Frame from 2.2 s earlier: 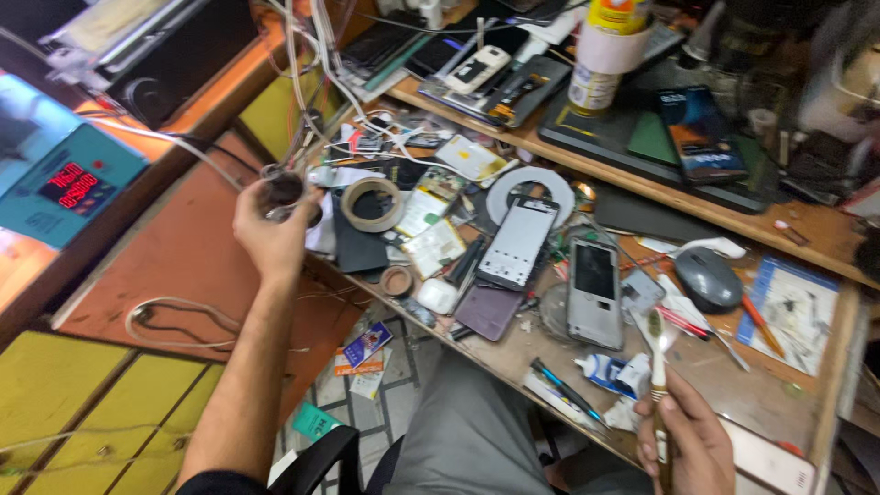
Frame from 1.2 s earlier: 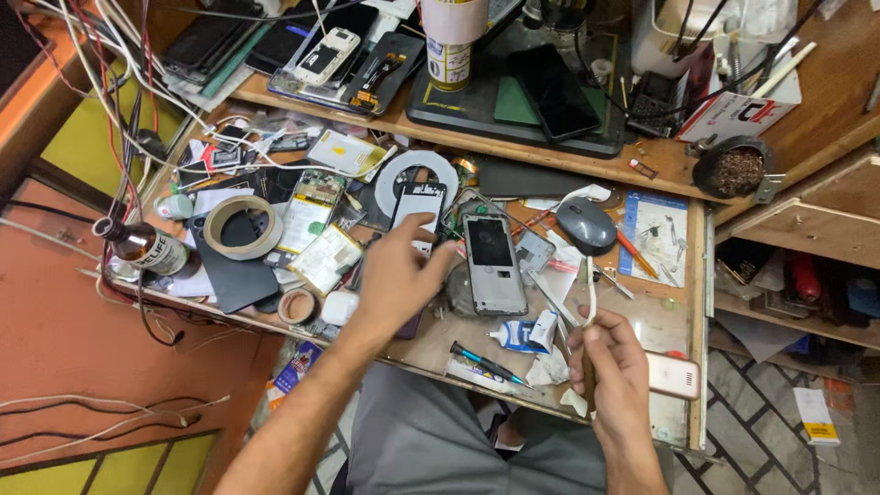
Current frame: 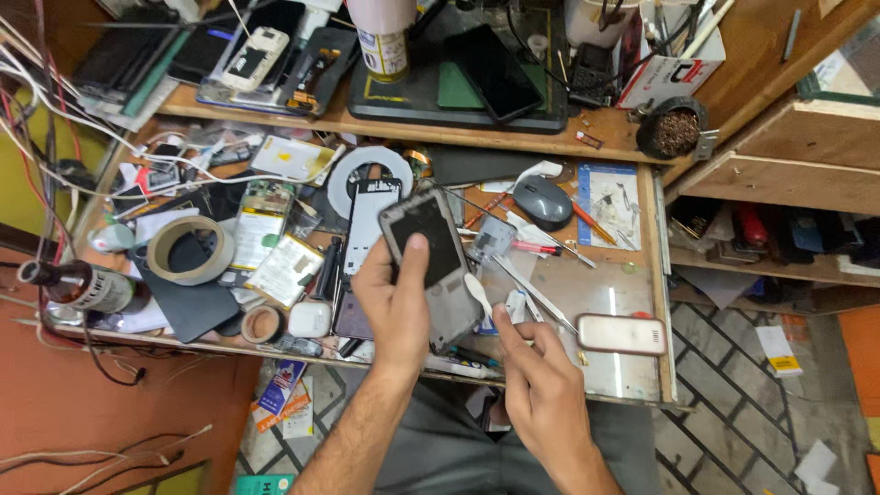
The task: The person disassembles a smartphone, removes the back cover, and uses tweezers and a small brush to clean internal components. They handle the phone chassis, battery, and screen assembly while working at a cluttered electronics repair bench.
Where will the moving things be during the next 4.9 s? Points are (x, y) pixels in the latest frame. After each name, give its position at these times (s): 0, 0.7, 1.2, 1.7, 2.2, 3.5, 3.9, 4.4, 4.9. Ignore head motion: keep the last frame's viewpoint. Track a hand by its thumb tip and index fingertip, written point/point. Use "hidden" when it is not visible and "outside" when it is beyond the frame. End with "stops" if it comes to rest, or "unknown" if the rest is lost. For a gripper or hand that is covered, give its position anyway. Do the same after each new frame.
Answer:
grey smartphone chassis with black patch: (432, 268) (465, 311) (468, 313) (459, 310) (464, 310) (448, 328) (451, 339) stops
toothbrush with white head: (500, 330) (543, 285) (541, 268) (529, 274) (518, 302) (529, 300) (527, 310) (514, 308) (602, 289)
left hand: (420, 240)/(428, 231) (458, 282)/(470, 273) (462, 286)/(471, 275) (460, 283)/(467, 276) (453, 285)/(462, 271) (441, 269)/(457, 262) (451, 282)/(464, 269) (449, 289)/(465, 275) (426, 270)/(458, 261)
right hand: (507, 345)/(493, 298) (540, 309)/(541, 267) (543, 303)/(535, 252) (540, 304)/(528, 255) (521, 326)/(513, 282) (549, 327)/(515, 290) (534, 331)/(507, 296) (540, 335)/(505, 300) (600, 307)/(606, 269)

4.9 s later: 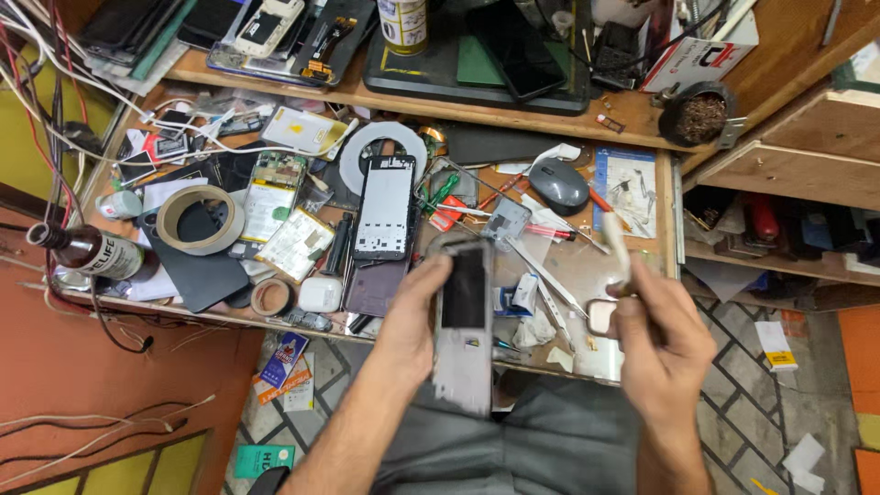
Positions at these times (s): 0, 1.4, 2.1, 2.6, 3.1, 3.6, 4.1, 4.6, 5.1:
grey smartphone chassis with black patch: (463, 325) (488, 288) (488, 290) (458, 257) (428, 236) (417, 222) (432, 228) (462, 258) (470, 273)
toothbrush with white head: (627, 279) (497, 319) (522, 284) (485, 317) (520, 341) (537, 296) (562, 288) (535, 277) (548, 276)
left hand: (447, 253)/(479, 245) (416, 249)/(470, 200) (402, 248)/(464, 198) (370, 222)/(430, 164) (332, 212)/(385, 150) (320, 199)/(371, 134) (342, 194)/(404, 141) (367, 215)/(441, 165) (380, 231)/(460, 188)
right hand: (624, 297)/(634, 259) (505, 342)/(485, 298) (535, 316)/(529, 273) (498, 353)/(476, 310) (516, 363)/(496, 323) (546, 332)/(519, 292) (557, 320)/(537, 280) (540, 315)/(523, 274) (544, 321)/(526, 274)

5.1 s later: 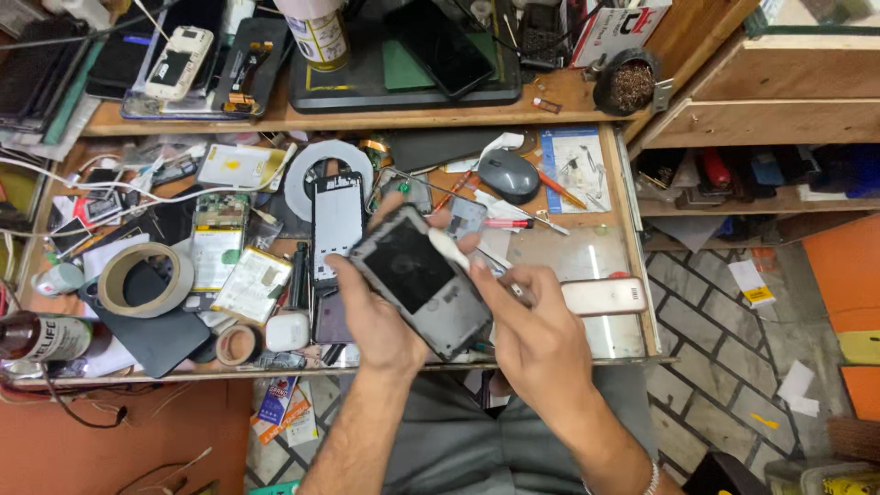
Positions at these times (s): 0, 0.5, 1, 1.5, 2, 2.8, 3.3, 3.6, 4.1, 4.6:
grey smartphone chassis with black patch: (422, 281) (437, 285) (418, 264) (387, 257) (347, 254) (423, 269) (445, 304) (443, 311) (445, 314) (435, 316)
toothbrush with white head: (490, 275) (478, 271) (443, 322) (480, 320) (533, 264) (492, 204) stops
long metal tweezers: (500, 261) (500, 261) (500, 261) (500, 261) (500, 261) (458, 250) (462, 240) (409, 232) (411, 235) (413, 243)
left hand: (321, 256)/(398, 196) (352, 253)/(423, 204) (319, 244)/(383, 185) (281, 235)/(343, 171) (236, 257)/(282, 183) (390, 245)/(394, 199) (423, 259)/(434, 219) (422, 254)/(437, 224) (426, 258)/(441, 229) (418, 258)/(438, 232)
right hand: (507, 313)/(477, 271) (497, 305)/(472, 261) (483, 349)/(437, 306) (510, 350)/(473, 317) (529, 290)/(507, 251) (515, 276)/(511, 255) (510, 264)/(534, 231) (478, 247)/(485, 234) (475, 251)/(483, 241) (483, 257)/(493, 250)

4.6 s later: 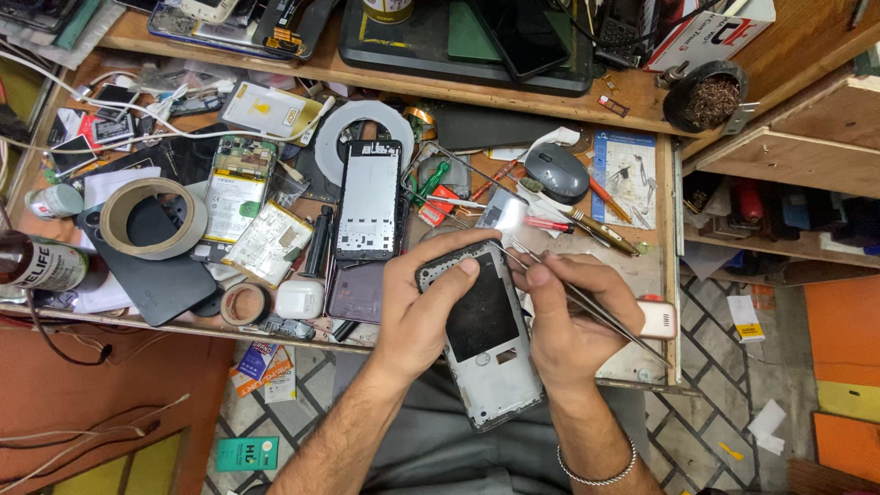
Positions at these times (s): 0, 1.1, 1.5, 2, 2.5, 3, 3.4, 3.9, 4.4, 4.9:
grey smartphone chassis with black patch: (481, 333) (538, 274) (539, 273) (534, 278) (536, 273) (542, 271) (544, 271) (543, 274) (543, 280) (536, 284)
long metal tweezers: (583, 301) (571, 328) (568, 332) (574, 336) (578, 346) (587, 347) (595, 343) (595, 342) (598, 332) (609, 340)
left hand: (473, 266)/(496, 239) (505, 296)/(507, 240) (506, 297)/(508, 241) (496, 302)/(501, 245) (506, 301)/(506, 246) (511, 300)/(509, 245) (511, 302)/(511, 247) (511, 300)/(511, 245) (511, 300)/(514, 244) (501, 290)/(503, 249)
right hand: (539, 274)/(551, 268) (502, 293)/(511, 279) (501, 295)/(507, 281) (496, 303)/(506, 287) (511, 297)/(519, 292) (511, 296)/(524, 290) (524, 293)/(532, 287) (521, 297)/(538, 289) (527, 298)/(544, 283) (540, 294)/(551, 281)

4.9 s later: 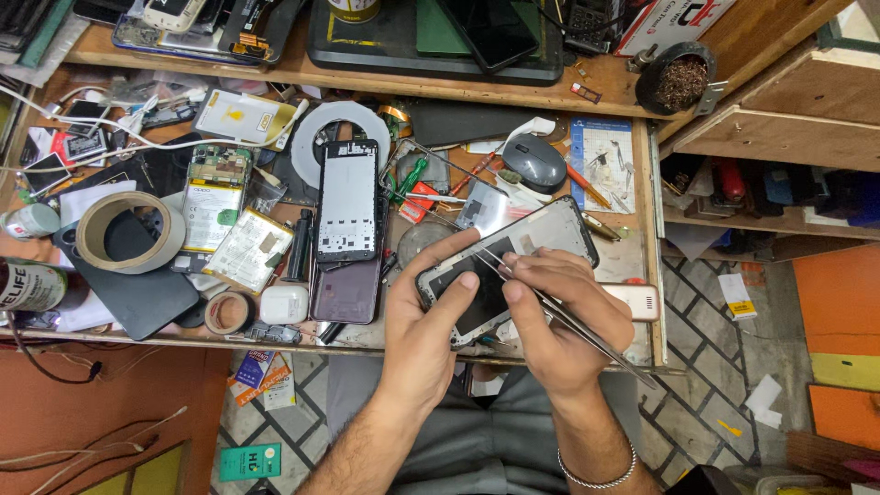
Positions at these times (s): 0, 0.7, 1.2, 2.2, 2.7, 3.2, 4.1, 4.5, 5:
grey smartphone chassis with black patch: (507, 269) (505, 270) (505, 269) (506, 277) (443, 249) (461, 241) (441, 242) (433, 240) (430, 235)
long metal tweezers: (565, 318) (561, 317) (564, 315) (591, 319) (555, 282) (525, 271) (512, 237) (491, 233) (481, 234)
left hand: (472, 277)/(474, 237) (471, 280)/(478, 238) (471, 279)/(476, 239) (468, 283)/(473, 245) (426, 249)/(423, 224) (434, 242)/(427, 221) (444, 285)/(408, 223) (439, 285)/(399, 224) (437, 281)/(399, 222)
right hand: (510, 279)/(520, 266) (502, 278)/(513, 269) (511, 274)/(521, 267) (535, 272)/(549, 267) (518, 260)/(521, 242) (482, 268)/(480, 253) (462, 229)/(461, 212) (445, 230)/(447, 214) (436, 231)/(438, 213)

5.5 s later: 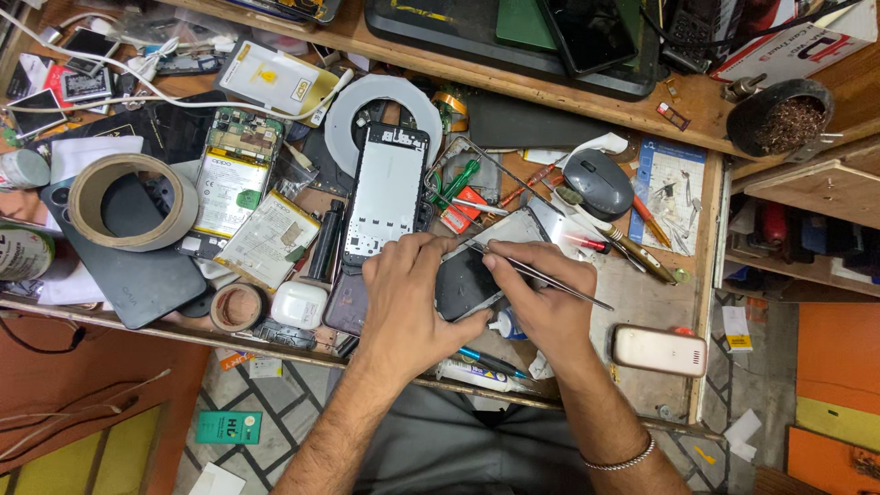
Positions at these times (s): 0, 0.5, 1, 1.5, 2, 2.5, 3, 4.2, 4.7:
grey smartphone chassis with black patch: (483, 265) (484, 268) (498, 275) (526, 270) (525, 278) (528, 277) (525, 275) stops
long metal tweezers: (543, 276) (553, 279) (607, 275) (645, 276) (637, 344) (609, 334) (606, 327) stops
left hand: (481, 319)/(450, 243) (483, 318)/(452, 244) (486, 333)/(463, 253) (567, 322)/(530, 201) (531, 288)/(520, 226) (539, 292)/(527, 234) (537, 288)/(530, 235) (531, 291)/(518, 237) (531, 292)/(518, 240)
right hand: (493, 262)/(497, 243) (500, 256)/(504, 238) (557, 245)/(573, 213) (602, 239)/(619, 219) (594, 290)/(624, 263) (561, 280)/(575, 273) (558, 274)/(571, 266) (552, 277)/(566, 275) (552, 277)/(565, 274)

